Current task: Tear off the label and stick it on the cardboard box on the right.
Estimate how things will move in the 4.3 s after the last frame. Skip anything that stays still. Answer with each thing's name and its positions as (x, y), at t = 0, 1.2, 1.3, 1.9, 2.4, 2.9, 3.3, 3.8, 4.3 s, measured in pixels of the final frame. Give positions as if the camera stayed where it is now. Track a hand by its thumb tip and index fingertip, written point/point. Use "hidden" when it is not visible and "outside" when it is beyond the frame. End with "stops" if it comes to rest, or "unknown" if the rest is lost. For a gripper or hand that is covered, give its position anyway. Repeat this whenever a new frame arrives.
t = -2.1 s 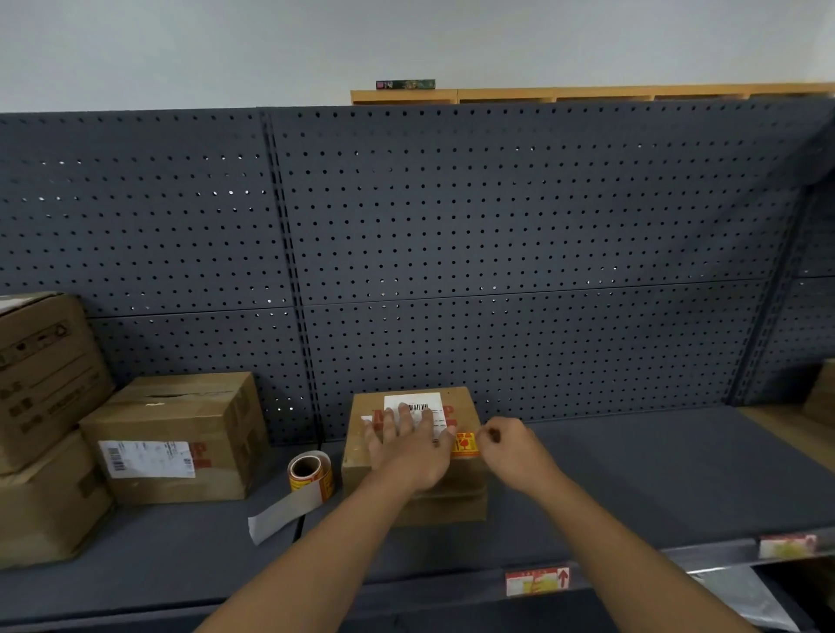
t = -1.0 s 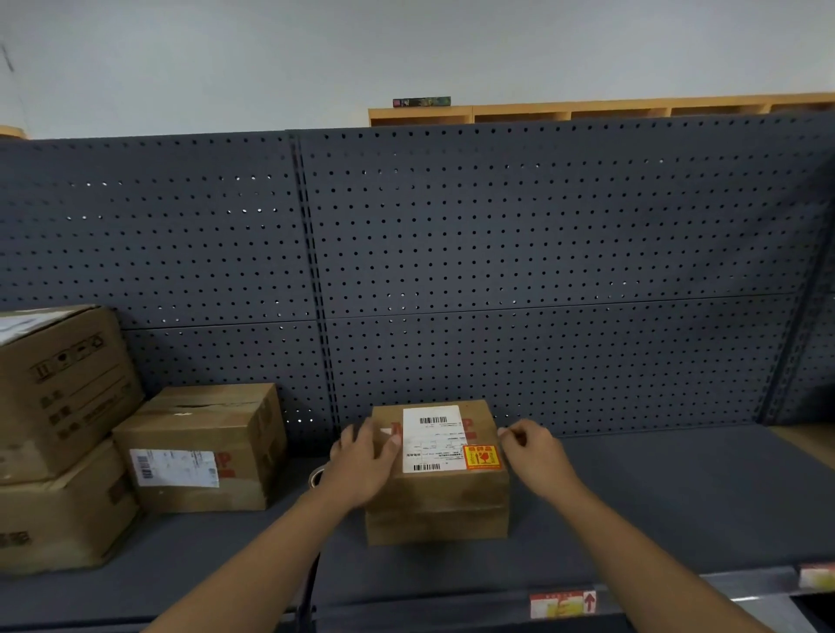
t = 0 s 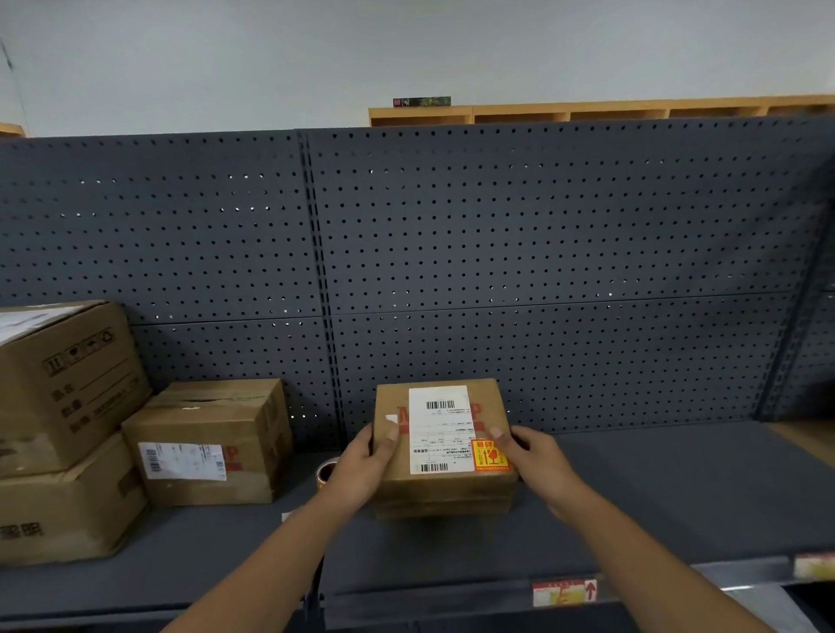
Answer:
cardboard box with red-and-white sticker: (442, 448) (448, 458) (447, 458) (458, 452) (537, 448) (625, 444) (656, 429) stops
left hand: (399, 428)/(393, 421) (382, 412)/(369, 401) (378, 398)/(374, 399) (407, 409)/(414, 407) (497, 398)/(502, 400) (606, 392)/(611, 390) (654, 376)/(633, 375) (656, 370)/(627, 370) (643, 370)/(631, 384)
right hand: (495, 431)/(487, 439) (514, 409)/(512, 412) (510, 401)/(505, 407) (516, 401)/(502, 416) (605, 402)/(598, 411) (718, 393)/(713, 400) (750, 371)/(741, 378) (742, 371)/(734, 381) (744, 363)/(754, 377)

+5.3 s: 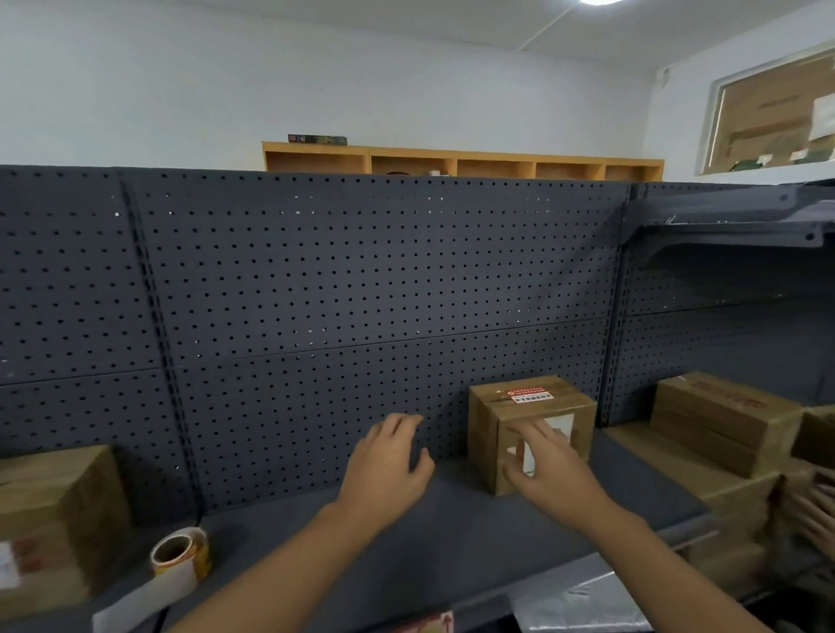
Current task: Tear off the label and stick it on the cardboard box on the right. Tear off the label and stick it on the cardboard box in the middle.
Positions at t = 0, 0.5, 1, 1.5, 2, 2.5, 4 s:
cardboard box with red lettering and white shipping label: (55, 529) (55, 529) (55, 529) (55, 529) (55, 529) (11, 538) (68, 499)
left hand: (426, 442)/(420, 411) (326, 490)/(329, 451) (164, 526)/(176, 482) outside outside outside outside
right hand: (502, 455)/(503, 424) (416, 494)/(423, 452) (292, 516)/(303, 472) (167, 532)/(183, 489) (76, 516)/(95, 490) (35, 472)/(70, 466) (126, 435)/(113, 447)

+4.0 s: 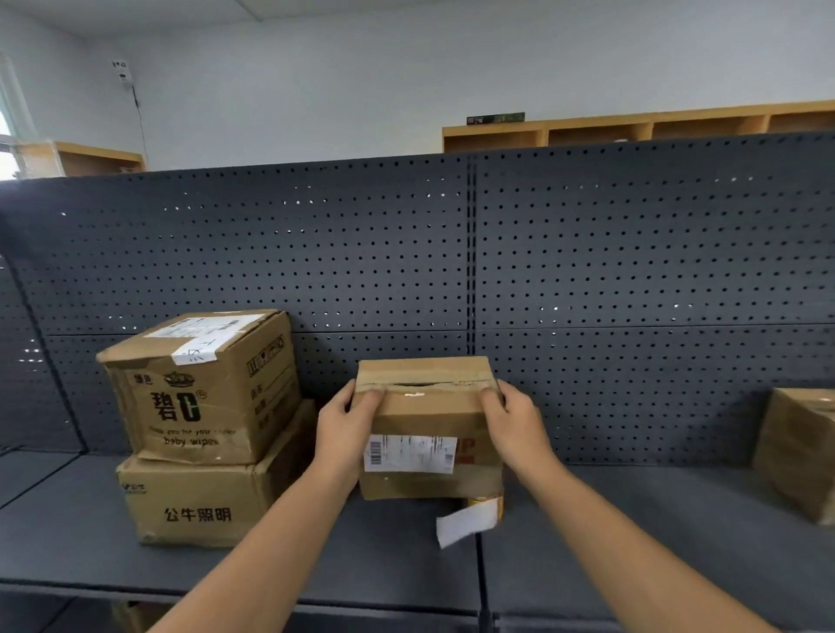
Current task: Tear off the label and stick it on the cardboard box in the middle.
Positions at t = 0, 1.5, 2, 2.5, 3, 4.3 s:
cardboard box with red lettering and white shipping label: (429, 428) (654, 487) (648, 486) (669, 471) (639, 496) (647, 497)
left hand: (380, 385)/(372, 372) (605, 424)/(568, 425) (632, 500)/(583, 459) (626, 446)/(615, 435) (589, 455)/(573, 460) (497, 504)/(485, 491)
right hand: (486, 385)/(471, 393) (751, 444)/(713, 444) (728, 504)/(716, 479) (749, 449)/(728, 479) (711, 467)/(698, 460) (620, 462)/(602, 448)

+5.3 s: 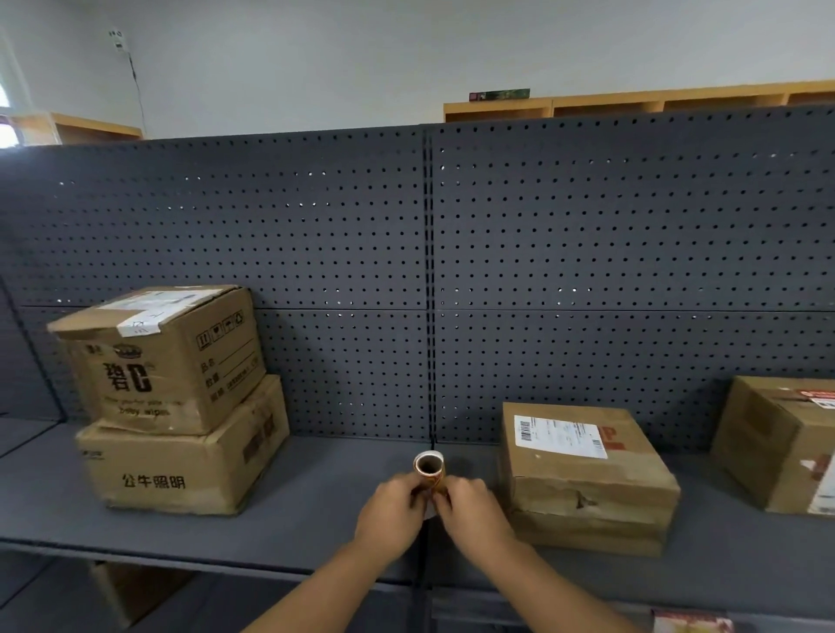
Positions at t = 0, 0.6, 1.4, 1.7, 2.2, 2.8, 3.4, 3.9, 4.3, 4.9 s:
yellow-red fragile label: hidden hidden hidden hidden hidden (444, 490) (463, 475) (490, 438) (499, 431) (539, 441)
left hand: (424, 492)/(436, 491) (427, 493)/(439, 486) (423, 490)/(433, 484) (422, 494)/(436, 487) (431, 497)/(444, 487) (424, 493)/(431, 497) (403, 484)/(411, 486) (473, 445)/(487, 442) (490, 438)/(492, 436) (525, 438)/(521, 445)
right hand: (436, 490)/(438, 495) (442, 488)/(435, 491) (439, 487)/(441, 503) (434, 488)/(429, 498) (442, 494)/(441, 504) (457, 498)/(456, 512) (484, 481)/(482, 491) (507, 444)/(507, 462) (501, 456)/(496, 452) (559, 441)/(558, 445)

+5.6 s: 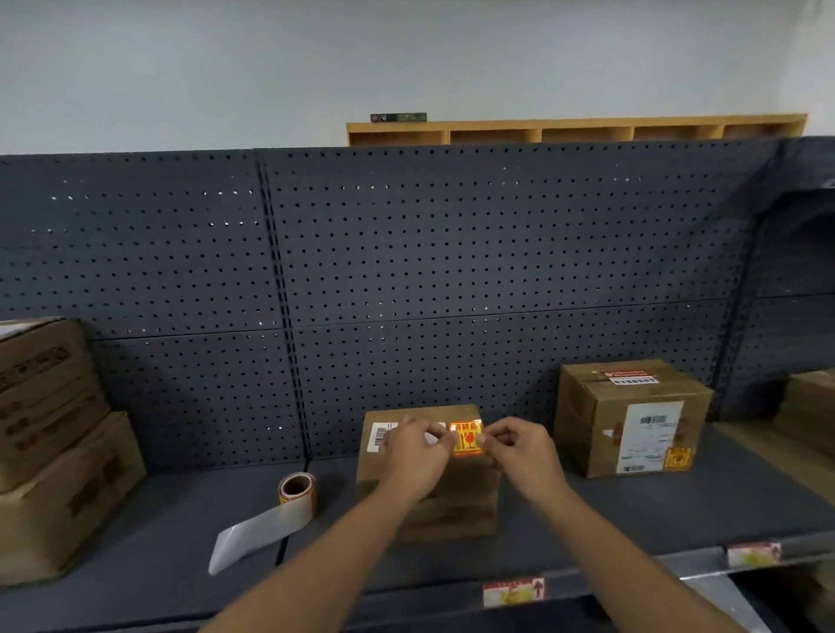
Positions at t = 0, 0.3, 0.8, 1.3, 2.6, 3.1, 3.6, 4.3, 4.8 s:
yellow-red fragile label: (466, 437) (470, 447) (471, 451) (471, 454) stops
right hand: (478, 438)/(479, 438) (484, 447)/(486, 447) (485, 450)/(486, 450) (481, 453)/(485, 452) (465, 443)/(490, 446) (485, 443)/(491, 445) (477, 441)/(484, 460) stops

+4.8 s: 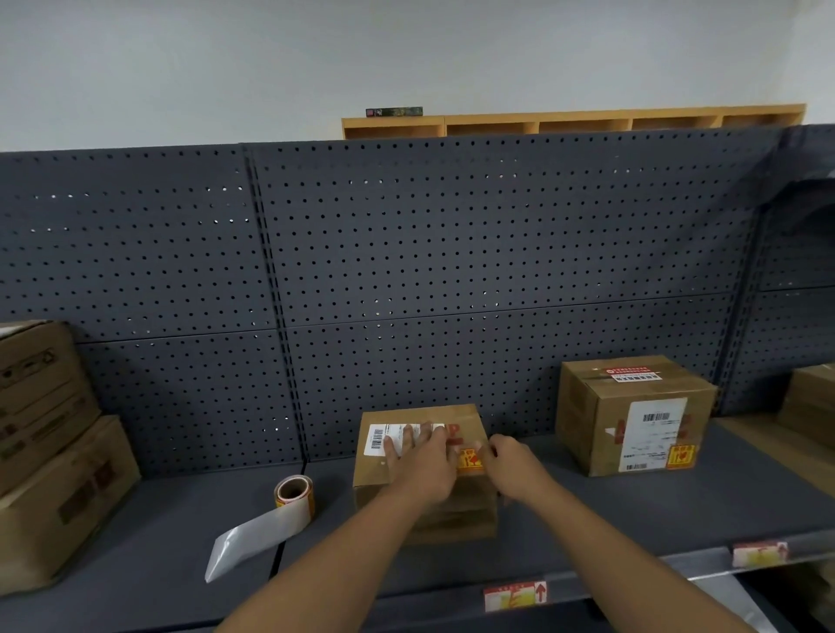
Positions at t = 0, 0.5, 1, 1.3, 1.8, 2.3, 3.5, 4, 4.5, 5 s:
cardboard box with red lettering and white shipping label: (425, 475) (429, 476) (432, 462) (437, 456) (419, 463) (427, 459) (428, 474) stops
yellow-red fragile label: (471, 459) (471, 457) (460, 424) hidden hidden hidden hidden hidden hidden hidden
left hand: (455, 443)/(450, 431) (388, 446)/(369, 426) (383, 446)/(372, 434) (390, 477)/(400, 485) (366, 417)/(386, 422) (401, 396)/(382, 406) (346, 485)/(370, 483) (300, 498)/(310, 482) (288, 514)/(266, 505) (271, 523)/(284, 484)
right hand: (477, 439)/(484, 462) (479, 438)/(485, 449) (469, 415)/(464, 435) (414, 412)/(419, 404) (410, 401)/(416, 405) (451, 398)/(447, 418) (338, 472)/(376, 455) (335, 471)/(350, 453) (301, 484)/(291, 478) (298, 508)/(302, 498)

